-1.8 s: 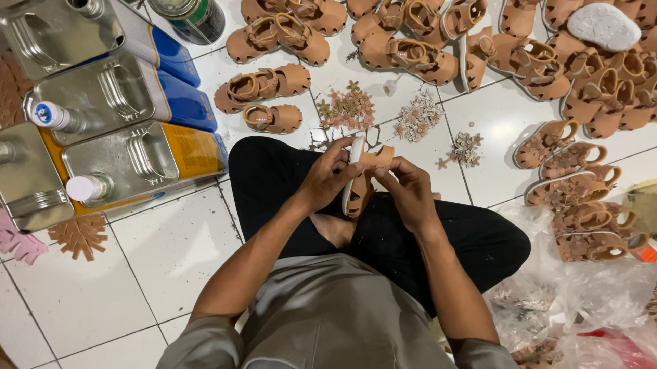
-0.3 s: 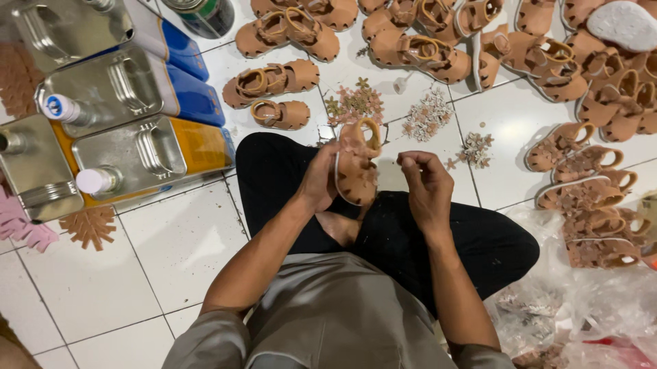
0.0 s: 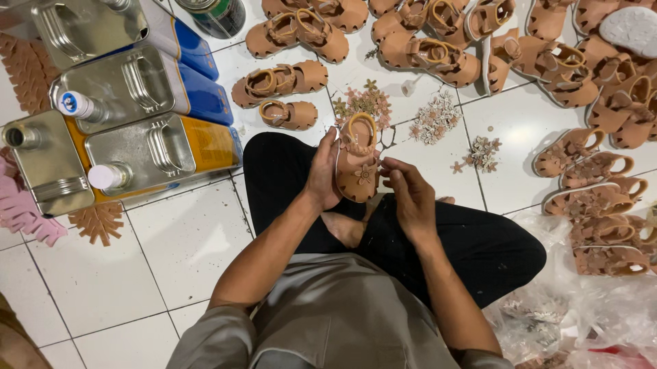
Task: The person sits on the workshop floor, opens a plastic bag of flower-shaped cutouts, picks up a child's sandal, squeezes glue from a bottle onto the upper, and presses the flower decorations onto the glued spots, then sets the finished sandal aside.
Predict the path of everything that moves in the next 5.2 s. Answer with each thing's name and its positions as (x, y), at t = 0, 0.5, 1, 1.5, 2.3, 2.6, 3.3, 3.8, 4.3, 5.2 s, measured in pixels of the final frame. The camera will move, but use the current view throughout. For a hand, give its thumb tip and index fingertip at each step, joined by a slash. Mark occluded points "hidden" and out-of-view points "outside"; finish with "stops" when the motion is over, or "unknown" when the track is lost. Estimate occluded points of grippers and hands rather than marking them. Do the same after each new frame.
tan child's sandal with flower decorations: (357, 159) (355, 150) (345, 140) (346, 114) (363, 136) (367, 137) stops
small white glue bottle with nozzle: (408, 87) (408, 87) (408, 87) (412, 110) (443, 195) (429, 198) (415, 193) (413, 195) (424, 193) (420, 195)
left hand: (330, 130)/(368, 136) (330, 128)/(364, 131) (316, 114)/(351, 118) (322, 95)/(354, 94) (339, 117)/(370, 114) (341, 120)/(372, 118) (342, 123)/(373, 119) (342, 123)/(375, 121) stops
right hand: (395, 173)/(388, 160) (367, 188)/(374, 160) (403, 110)/(425, 97) (402, 112)/(411, 113) (445, 201)/(449, 189) (432, 199)/(444, 189) (420, 194)/(430, 185) stops

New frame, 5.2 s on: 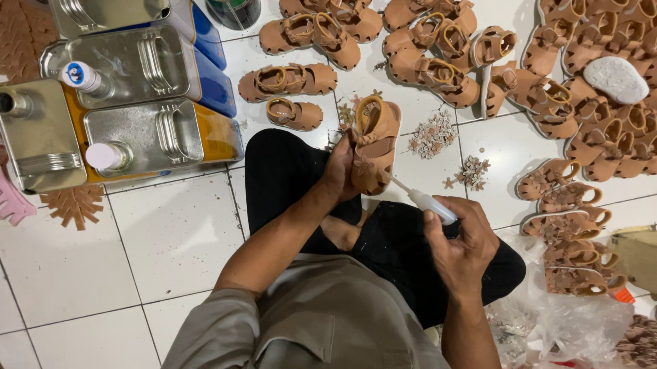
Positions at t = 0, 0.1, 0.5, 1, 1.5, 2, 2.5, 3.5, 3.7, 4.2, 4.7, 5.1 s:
tan child's sandal with flower decorations: (375, 146) (374, 145) (373, 145) (371, 147) (368, 147) (368, 147) (361, 144) (317, 135) (319, 138) (335, 146) (341, 149) (343, 150)
small white glue bottle with nozzle: (431, 206) (429, 204) (432, 205) (431, 209) (429, 206) (430, 204) (436, 201) (410, 107) stops
left hand: (350, 129)/(382, 133) (350, 130)/(381, 134) (350, 130)/(379, 131) (350, 130)/(378, 132) (346, 130)/(377, 132) (347, 128)/(376, 130) (341, 126)/(372, 129) (300, 123)/(322, 120) (302, 125)/(325, 122) (319, 134)/(341, 132) (323, 134)/(348, 133) (327, 134)/(352, 134)
right hand: (428, 206)/(439, 199) (428, 205)/(439, 198) (429, 205)/(441, 199) (428, 208)/(442, 202) (426, 206)/(441, 200) (426, 204)/(446, 198) (434, 206)/(441, 194) (404, 107)/(415, 104) (425, 125)/(431, 120) (443, 150)/(450, 145) (438, 145)/(442, 147) (437, 149)/(439, 147)

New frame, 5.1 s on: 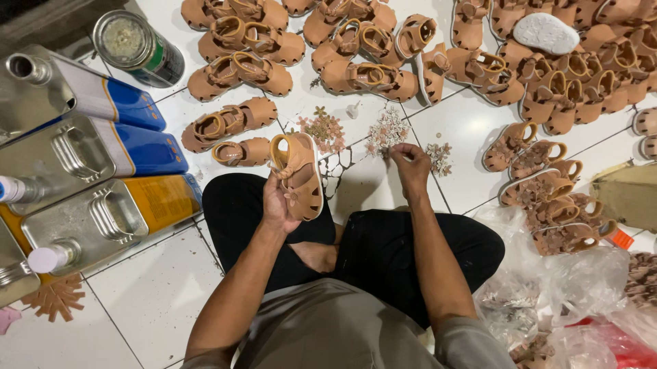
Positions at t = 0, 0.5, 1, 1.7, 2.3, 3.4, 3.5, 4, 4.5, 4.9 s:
tan child's sandal with flower decorations: (298, 176) (301, 177) (301, 177) (300, 180) (301, 179) (329, 175) (330, 175) (333, 174) (334, 176) (337, 177)
small pale pink flower cutout: hidden hidden hidden (382, 150) (376, 149) (348, 188) (347, 189) (346, 192) stops
left hand: (276, 166)/(301, 158) (280, 165)/(305, 159) (280, 166)/(304, 160) (279, 169)/(304, 163) (280, 166)/(305, 159) (305, 163)/(333, 161) (306, 162)/(333, 161) (307, 161)/(335, 159) (308, 162)/(333, 157) (312, 162)/(340, 163)
right hand: (392, 148)/(395, 144) (394, 143)/(396, 142) (395, 138)/(397, 139) (384, 141)/(383, 138) (379, 148)/(374, 147) (360, 189)/(357, 193) (357, 189)/(356, 194) (355, 192)/(353, 196) (355, 193)/(354, 198) (354, 193)/(358, 212)

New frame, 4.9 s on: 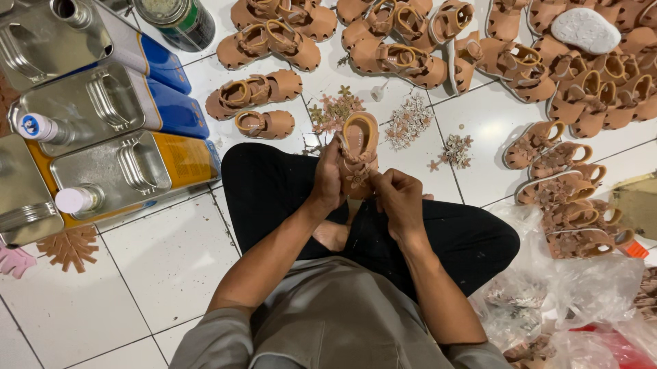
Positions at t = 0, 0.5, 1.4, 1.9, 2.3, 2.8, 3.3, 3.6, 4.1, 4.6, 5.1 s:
tan child's sandal with flower decorations: (359, 154) (371, 165) (378, 184) (368, 184) (368, 186) (361, 172) (365, 181) (346, 171) (325, 124) (335, 125) (354, 137)
small white glue bottle with nozzle: (377, 93) (377, 93) (377, 93) (377, 93) (377, 93) (377, 93) (377, 93) (377, 93) (379, 97) (407, 142) (444, 191)
small pale pink flower cutout: (370, 172) (376, 180) (374, 200) (367, 201) (366, 207) (375, 188) (370, 198) (357, 183) (340, 132) (355, 131) (380, 142)
left hand: (335, 136)/(363, 141) (359, 141)/(383, 150) (374, 156)/(388, 170) (365, 159)/(379, 174) (362, 164)/(377, 177) (351, 148)/(371, 158) (357, 158)/(377, 164) (334, 149)/(358, 151) (302, 120)/(322, 110) (321, 134)/(325, 110) (341, 156)/(339, 122)
right hand: (374, 171)/(377, 190) (390, 187)/(377, 172) (375, 206)/(371, 209) (367, 208)/(365, 215) (371, 213)/(363, 211) (384, 196)/(386, 184) (376, 204)/(368, 197) (385, 173)/(380, 165) (369, 99)/(384, 89) (406, 150)/(407, 145) (444, 197)/(447, 183)

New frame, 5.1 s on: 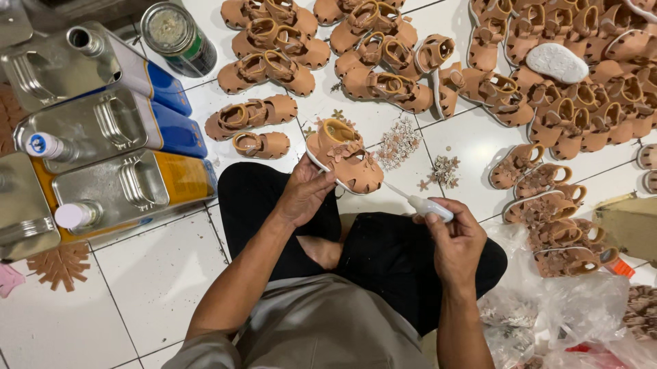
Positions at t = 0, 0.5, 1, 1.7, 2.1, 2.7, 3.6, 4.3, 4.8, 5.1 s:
tan child's sandal with flower decorations: (345, 157) (341, 161) (344, 160) (344, 161) (346, 163) (347, 164) (345, 163) (333, 156) (309, 151) (310, 149)
small white glue bottle with nozzle: (430, 208) (408, 211) (407, 209) (406, 210) (407, 210) (409, 211) (408, 211) (423, 199) (389, 141) (376, 124)
left hand: (333, 175)/(331, 143) (331, 179)/(330, 146) (334, 180)/(332, 145) (334, 181)/(333, 146) (336, 181)/(335, 147) (336, 180)/(336, 149) (337, 182)/(336, 151) (323, 177)/(319, 145) (299, 166)/(295, 137) (301, 165)/(296, 139)
right hand: (431, 214)/(433, 201) (407, 212)/(419, 202) (406, 210)/(417, 202) (404, 211)/(414, 201) (407, 211)/(419, 203) (407, 211)/(418, 203) (403, 210)/(417, 203) (418, 205)/(424, 191) (388, 144)/(389, 140) (369, 124)/(377, 118)

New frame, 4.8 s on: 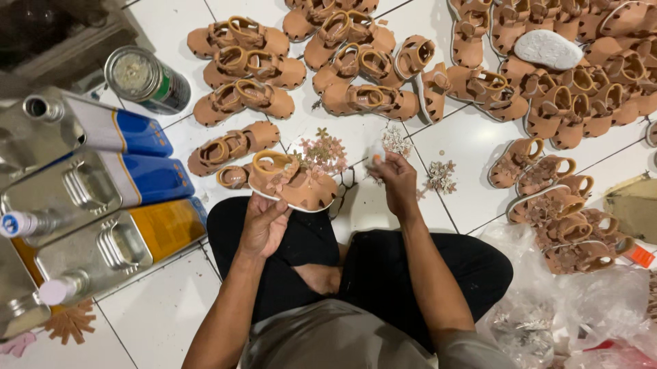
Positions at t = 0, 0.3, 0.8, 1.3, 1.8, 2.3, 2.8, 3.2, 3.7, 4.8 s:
tan child's sandal with flower decorations: (293, 183) (294, 180) (310, 184) (311, 193) (317, 190) (322, 200) (323, 203) (325, 203) (328, 203) (348, 223)
small white glue bottle with nozzle: (377, 157) (362, 138) (354, 135) stops
small tan flower cutout: (420, 194) (420, 194) (420, 193) (420, 193) (403, 194) (341, 217) (342, 218) (343, 218) (348, 216) hidden
left hand: (283, 202)/(277, 170) (286, 199)/(279, 170) (302, 201)/(301, 174) (301, 213)/(300, 181) (308, 213)/(302, 176) (318, 226)/(307, 179) (321, 227)/(310, 181) (323, 227)/(312, 182) (327, 225)/(318, 184) (335, 209)/(357, 207)
right hand: (376, 160)/(377, 155) (355, 139)/(363, 132) (407, 169)/(413, 171) (416, 183)/(426, 188) (404, 194)/(407, 187) (350, 220)/(350, 216) (353, 216)/(353, 216) (354, 215)/(354, 217) (355, 215)/(362, 220) (342, 245)/(348, 248)

